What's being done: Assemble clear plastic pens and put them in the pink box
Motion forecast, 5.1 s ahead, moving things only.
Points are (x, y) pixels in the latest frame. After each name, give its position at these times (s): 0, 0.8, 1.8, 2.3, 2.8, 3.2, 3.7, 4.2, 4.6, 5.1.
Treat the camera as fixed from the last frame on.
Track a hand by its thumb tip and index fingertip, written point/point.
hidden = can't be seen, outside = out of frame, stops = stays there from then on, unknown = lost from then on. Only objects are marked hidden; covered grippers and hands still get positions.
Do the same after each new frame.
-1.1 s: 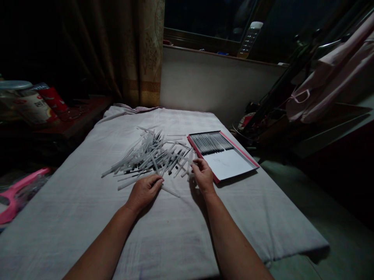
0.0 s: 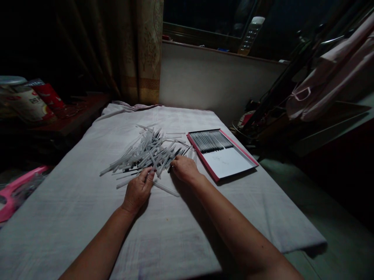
clear plastic pen barrel: (150, 173) (153, 173) (160, 171) (160, 168) (156, 168) (161, 170) (160, 170) stops
thin black ink refill: (175, 158) (190, 148) (185, 157) (167, 161) hidden hidden hidden hidden hidden hidden
small black pen end plug: hidden (171, 172) (171, 172) (171, 173) (171, 173) (176, 164) (173, 166) (174, 171) stops
right hand: (173, 166)/(171, 167) (188, 151)/(188, 141) (178, 156)/(173, 163) (170, 165)/(165, 162) (171, 175)/(169, 174) (176, 166)/(173, 163) (174, 168)/(171, 166) (173, 169)/(175, 177) (174, 171)/(172, 170) (174, 171)/(172, 171)

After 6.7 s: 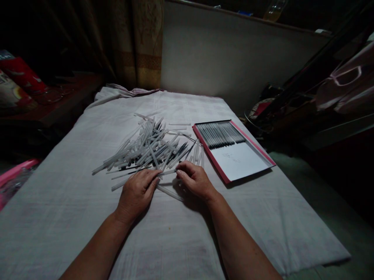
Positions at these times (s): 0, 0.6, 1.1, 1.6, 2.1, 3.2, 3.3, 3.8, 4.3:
clear plastic pen barrel: (162, 173) (163, 174) (171, 166) (172, 164) (169, 166) (170, 168) (170, 168) (177, 165) (176, 165)
clear pen cap: hidden hidden (123, 164) (139, 165) (148, 168) (152, 170) (153, 170) (152, 170) (141, 167)
left hand: (158, 179)/(162, 172) (155, 177)/(157, 169) (122, 166)/(121, 164) (136, 167)/(138, 163) (144, 171)/(146, 167) (150, 172)/(152, 170) (151, 173)/(152, 170) (153, 174)/(154, 173) (144, 169)/(143, 162)
right hand: (178, 172)/(176, 173) (174, 175)/(171, 173) (184, 167)/(182, 167) (186, 163)/(183, 162) (184, 165)/(181, 163) (183, 166)/(183, 168) (183, 167)/(183, 167) (192, 163)/(188, 162) (191, 163)/(187, 163)

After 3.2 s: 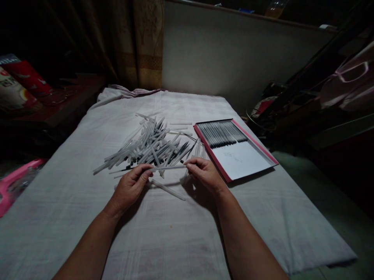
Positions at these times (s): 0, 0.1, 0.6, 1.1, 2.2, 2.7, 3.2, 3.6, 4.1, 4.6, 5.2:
clear plastic pen barrel: (171, 167) (172, 167) (178, 164) (177, 164) (170, 172) (167, 172) (201, 137) (232, 130) (231, 128) hidden hidden
clear pen cap: (154, 169) (154, 169) (153, 169) (143, 166) (151, 171) (151, 172) (189, 128) hidden hidden hidden hidden
left hand: (152, 171)/(153, 169) (153, 172)/(154, 169) (155, 173)/(155, 171) (146, 168)/(145, 161) (156, 169)/(153, 169) (156, 170)/(152, 170) (152, 165)/(149, 161) (154, 166)/(152, 164) (154, 167)/(152, 165) (151, 166)/(151, 164) (148, 164)/(148, 164)
right hand: (184, 165)/(184, 167) (184, 166)/(184, 166) (193, 162)/(189, 161) (191, 162)/(188, 162) (177, 173)/(174, 172) (175, 173)/(171, 176) (211, 140)/(208, 141) (233, 130)/(233, 132) (228, 133)/(228, 134) (194, 135)/(190, 135) (163, 171)/(161, 169)

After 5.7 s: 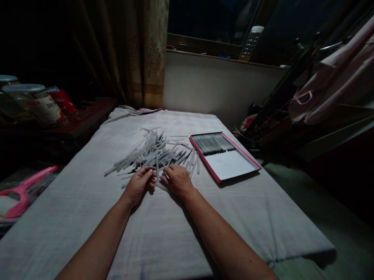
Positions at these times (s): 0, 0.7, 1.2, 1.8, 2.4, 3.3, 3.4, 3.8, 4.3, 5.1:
clear plastic pen barrel: (157, 169) (168, 177) (166, 175) (166, 180) (165, 178) (163, 177) (163, 178) (163, 179) (160, 175) (161, 176)
thin black ink refill: hidden hidden hidden hidden (175, 161) (187, 164) (186, 163) (174, 168) hidden hidden
left hand: (156, 170)/(155, 169) (161, 176)/(160, 172) (161, 180)/(163, 177) (164, 186)/(166, 185) (165, 182)/(168, 181) (161, 179)/(165, 173) (161, 179)/(165, 173) (161, 180)/(165, 173) (158, 176)/(161, 170) (158, 177)/(162, 171)
right hand: (162, 176)/(164, 174) (183, 168)/(179, 168) (180, 167)/(176, 169) (178, 163)/(176, 163) (178, 163)/(176, 165) (199, 157)/(204, 150) (199, 157)/(204, 150) (185, 163)/(183, 160) (178, 162)/(174, 160) (174, 157)/(175, 156)

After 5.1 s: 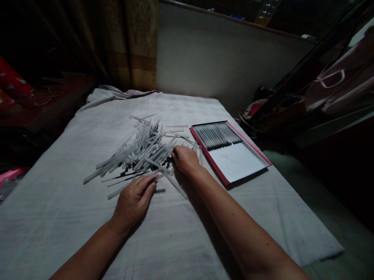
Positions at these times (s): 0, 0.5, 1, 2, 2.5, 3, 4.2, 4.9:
clear plastic pen barrel: (157, 178) (160, 180) (163, 181) stops
small black pen end plug: (173, 155) (181, 173) (177, 176) (177, 183) stops
left hand: (155, 185)/(159, 176) (157, 187)/(161, 178) (159, 189)/(165, 178) (160, 192)/(166, 184) stops
right hand: (173, 154)/(173, 152) (180, 173)/(179, 172) (176, 177)/(175, 175) (178, 181)/(181, 191) (178, 182)/(175, 184) stops

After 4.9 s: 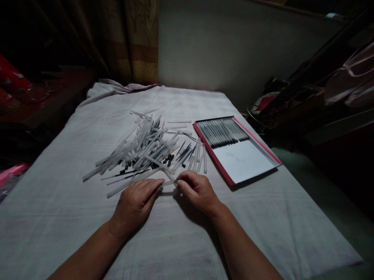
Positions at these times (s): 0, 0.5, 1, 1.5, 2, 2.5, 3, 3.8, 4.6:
clear plastic pen barrel: (164, 184) (167, 185) (175, 177) (183, 174) (187, 168) (180, 170) (181, 171) (173, 174) (170, 175)
clear pen cap: hidden hidden hidden hidden (141, 156) (157, 175) (157, 177) (147, 176) (148, 177)
left hand: (159, 190)/(165, 183) (161, 192)/(166, 182) (148, 151)/(147, 149) (150, 156)/(148, 153) (144, 157)/(143, 153) (156, 181)/(158, 174) (160, 181)/(157, 176) (149, 174)/(144, 174) (153, 176)/(147, 176)
right hand: (178, 182)/(177, 185) (172, 187)/(169, 182) (185, 173)/(183, 172) (195, 165)/(193, 167) (202, 159)/(200, 162) (200, 162)/(198, 165) (198, 162)/(197, 165) (192, 168)/(191, 169) (187, 171)/(186, 171)

